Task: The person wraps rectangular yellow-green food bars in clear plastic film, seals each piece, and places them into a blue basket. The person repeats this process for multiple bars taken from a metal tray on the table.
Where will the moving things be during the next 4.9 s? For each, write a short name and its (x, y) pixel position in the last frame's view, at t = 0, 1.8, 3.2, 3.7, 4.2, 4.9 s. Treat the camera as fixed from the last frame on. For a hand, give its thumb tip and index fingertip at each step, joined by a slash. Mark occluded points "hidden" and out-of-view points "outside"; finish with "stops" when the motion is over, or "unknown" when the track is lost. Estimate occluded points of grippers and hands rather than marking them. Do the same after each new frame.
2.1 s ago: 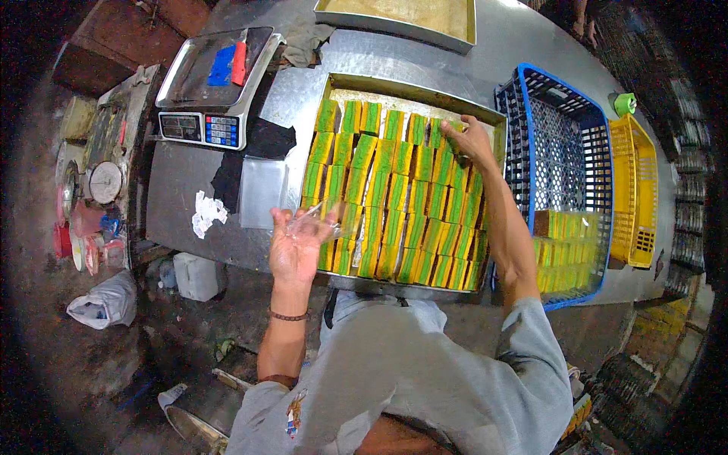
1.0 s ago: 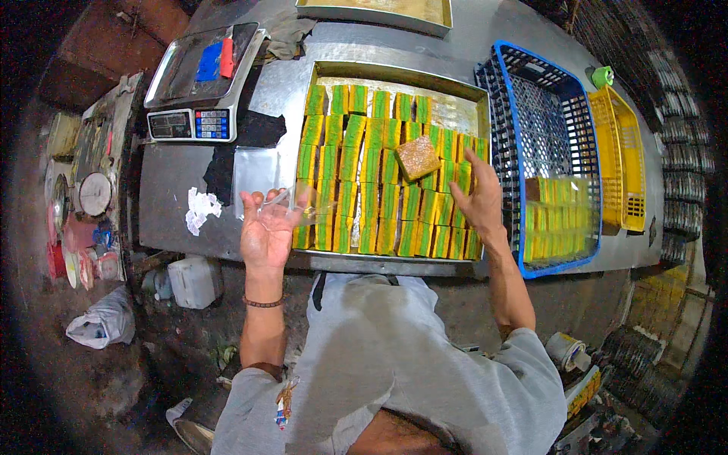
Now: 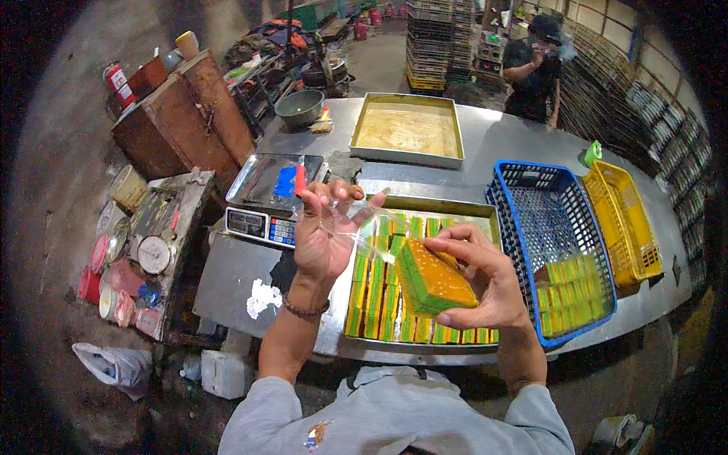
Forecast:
yellow-green layered cake bar: (433, 278) (493, 257) (445, 238) (435, 248) (439, 259) (434, 260)
clear plastic wrapper: (358, 225) (454, 208) (403, 182) (411, 232) (421, 251) (414, 254)
left hand: (299, 192)/(324, 206) (445, 248)/(448, 241) (414, 276)/(418, 270) (428, 289)/(402, 196) (447, 299)/(429, 219) (447, 296)/(423, 221)
right hand: (437, 321)/(431, 244) (476, 289)/(512, 213) (419, 265)/(465, 203) (421, 282)/(454, 199) (479, 270)/(459, 200) (491, 254)/(455, 199)

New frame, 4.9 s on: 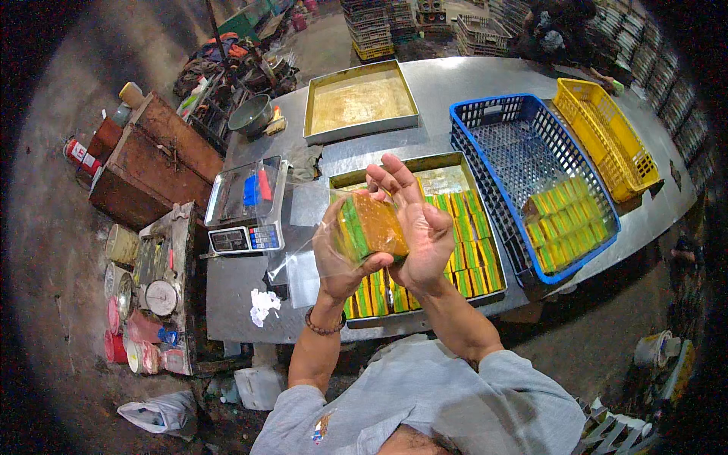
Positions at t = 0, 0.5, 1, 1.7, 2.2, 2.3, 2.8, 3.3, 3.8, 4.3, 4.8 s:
yellow-green layered cake bar: (372, 227) (366, 222) (368, 229) (311, 249) (286, 294) (288, 314) (321, 375) (281, 375) (287, 390) (272, 335) (326, 289)
clear plastic wrapper: (353, 227) (348, 222) (354, 231) (296, 252) (273, 289) (284, 311) (320, 373) (280, 374) (282, 389) (269, 332) (324, 285)
small white paper label: hidden hidden hidden hidden hidden hidden hidden hidden (285, 290) (273, 286) (343, 243)
left hand: (396, 261)/(359, 191) (407, 256)/(372, 194) (395, 260)/(362, 197) (307, 250)/(292, 211) (275, 293)/(291, 275) (275, 313)/(293, 297) (307, 374)/(313, 383) (300, 369)/(285, 365) (296, 390)/(279, 382) (280, 338)/(268, 317) (338, 307)/(329, 270)
right hand: (430, 205)/(385, 159) (431, 197)/(383, 160) (436, 195)/(386, 157) (342, 216)/(320, 184) (309, 307)/(292, 286) (305, 320)/(297, 305) (313, 376)/(323, 370) (268, 362)/(277, 364) (285, 289)/(282, 286) (273, 283)/(276, 280) (350, 244)/(354, 240)

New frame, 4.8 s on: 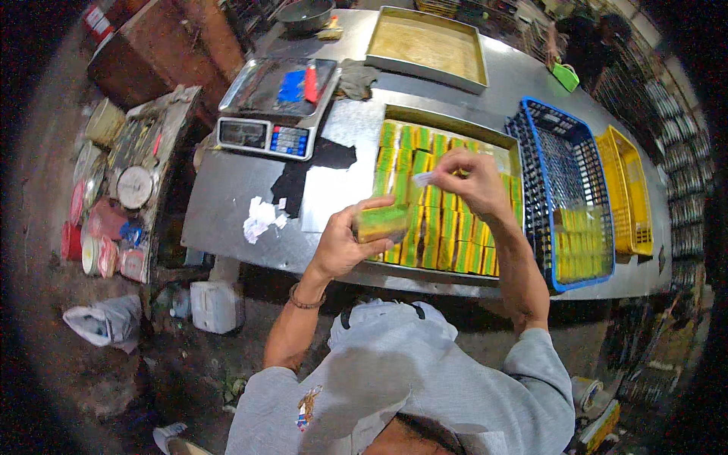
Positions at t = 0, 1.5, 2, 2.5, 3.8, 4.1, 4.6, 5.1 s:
yellow-green layered cake bar: (381, 223) (572, 198) (565, 214) hidden hidden hidden hidden hidden
clear plastic wrapper: (381, 218) (572, 197) (565, 212) hidden hidden hidden hidden hidden
clear plastic wrapper: hidden hidden hidden hidden (332, 215) (335, 203) (330, 222) (353, 224)
left hand: (392, 247)/(390, 203) (501, 228)/(491, 194) (385, 225)/(372, 211) (308, 203)/(298, 201) (306, 193)/(309, 192) (304, 190)/(304, 192) (311, 200)/(305, 203) (346, 209)/(306, 167)
right hand: (432, 182)/(434, 180) (578, 195)/(580, 197) (564, 201)/(574, 201) (470, 224)/(475, 224) (351, 190)/(347, 187) (373, 183)/(368, 183) (347, 211)/(348, 229) (376, 217)/(365, 211)

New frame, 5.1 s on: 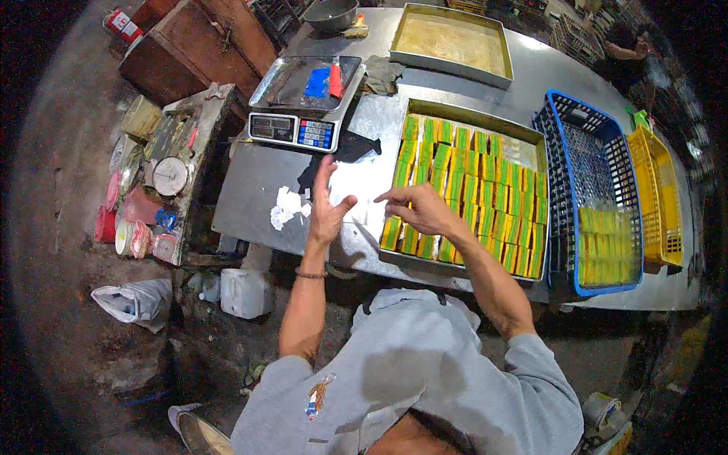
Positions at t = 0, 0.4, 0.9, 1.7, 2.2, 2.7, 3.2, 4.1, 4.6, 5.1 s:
yellow-green layered cake bar: (495, 146) (495, 146) (495, 146) (495, 146) (495, 146) (495, 146) (495, 146) (512, 147) (491, 192) (514, 198)
clear plastic wrapper: (366, 213) (434, 231) (471, 235) (467, 239) (462, 236) (430, 219) (417, 207) (393, 202) (405, 202) (421, 169)
left hand: (360, 199)/(324, 159) (429, 220)/(427, 214) (463, 225)/(460, 224) (472, 231)/(473, 218) (462, 243)/(468, 227) (402, 198)/(416, 190) (391, 190)/(404, 189) (360, 190)/(372, 188) (372, 183)/(386, 184) (375, 150)/(391, 154)
right hand: (389, 207)/(379, 201) (440, 227)/(448, 216) (488, 233)/(489, 225) (469, 255)/(462, 237) (452, 261)/(440, 247) (458, 254)/(433, 225) (485, 175)/(480, 154) (518, 151)/(505, 133) (490, 200)/(515, 171) (505, 234)/(518, 172)

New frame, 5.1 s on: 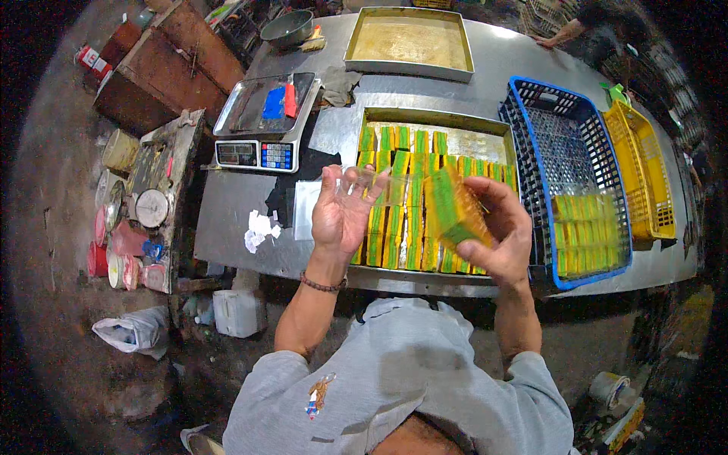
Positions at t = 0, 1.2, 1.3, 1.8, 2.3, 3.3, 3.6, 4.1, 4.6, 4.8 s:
yellow-green layered cake bar: (457, 210) (457, 222) (465, 218) (469, 209) (456, 202) (426, 190) (425, 184) (318, 219) (278, 293) (281, 309)
clear plastic wrapper: (370, 185) (405, 176) (404, 160) (423, 152) (407, 125) (382, 136) (400, 162) (298, 212) (272, 288) (277, 302)
left hand: (322, 171)/(337, 173) (415, 213)/(398, 157) (412, 201)/(386, 142) (414, 190)/(413, 177) (404, 207)/(405, 201) (426, 227)/(384, 125) (436, 234)/(411, 157) (269, 217)/(294, 166) (273, 287)/(295, 281) (281, 310)/(294, 325)
right hand: (453, 248)/(468, 178) (450, 252)/(463, 174) (455, 250)/(474, 171) (450, 239)/(487, 162) (429, 221)/(479, 165) (445, 226)/(452, 126) (489, 219)/(463, 120) (373, 232)/(349, 159) (293, 293)/(296, 284) (281, 305)/(289, 298)

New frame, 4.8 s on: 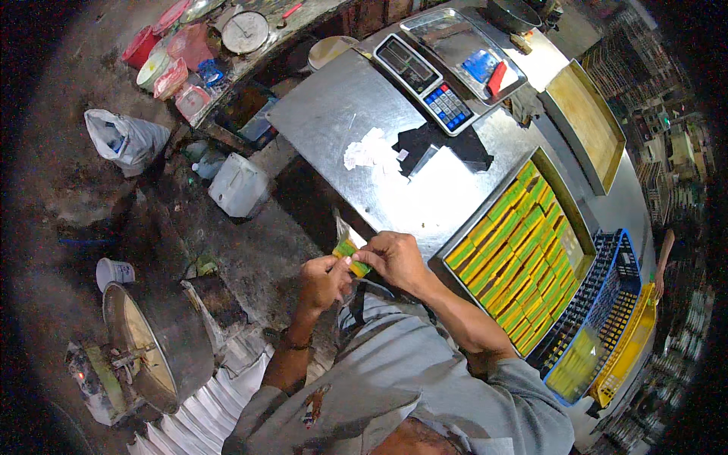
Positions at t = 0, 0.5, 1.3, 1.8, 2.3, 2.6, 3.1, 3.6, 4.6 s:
yellow-green layered cake bar: (353, 257) (342, 248) (333, 238) (409, 222) (504, 262) (538, 298) (562, 341) (567, 323) hidden
clear plastic wrapper: (349, 246) (339, 244) (326, 228) (411, 215) (508, 260) (541, 296) (564, 341) (568, 323) hidden
small white paper label: hidden hidden (407, 154) (442, 196) (527, 270) (533, 300) (563, 330) hidden hidden
left hand: (348, 256)/(347, 278) (338, 242)/(326, 235) (348, 254)/(341, 226) (411, 252)/(426, 197) (482, 273)/(513, 247) (517, 305)/(546, 285) (549, 344)/(568, 323) (543, 307)/(555, 277) (413, 190)/(409, 180)
right hand: (357, 254)/(369, 253) (352, 240)/(364, 247) (406, 156)/(412, 155) (452, 205)/(456, 199) (534, 282)/(539, 274) (542, 315)/(543, 307) (567, 356)/(566, 350) (569, 321)/(570, 324) (590, 302)/(588, 303)

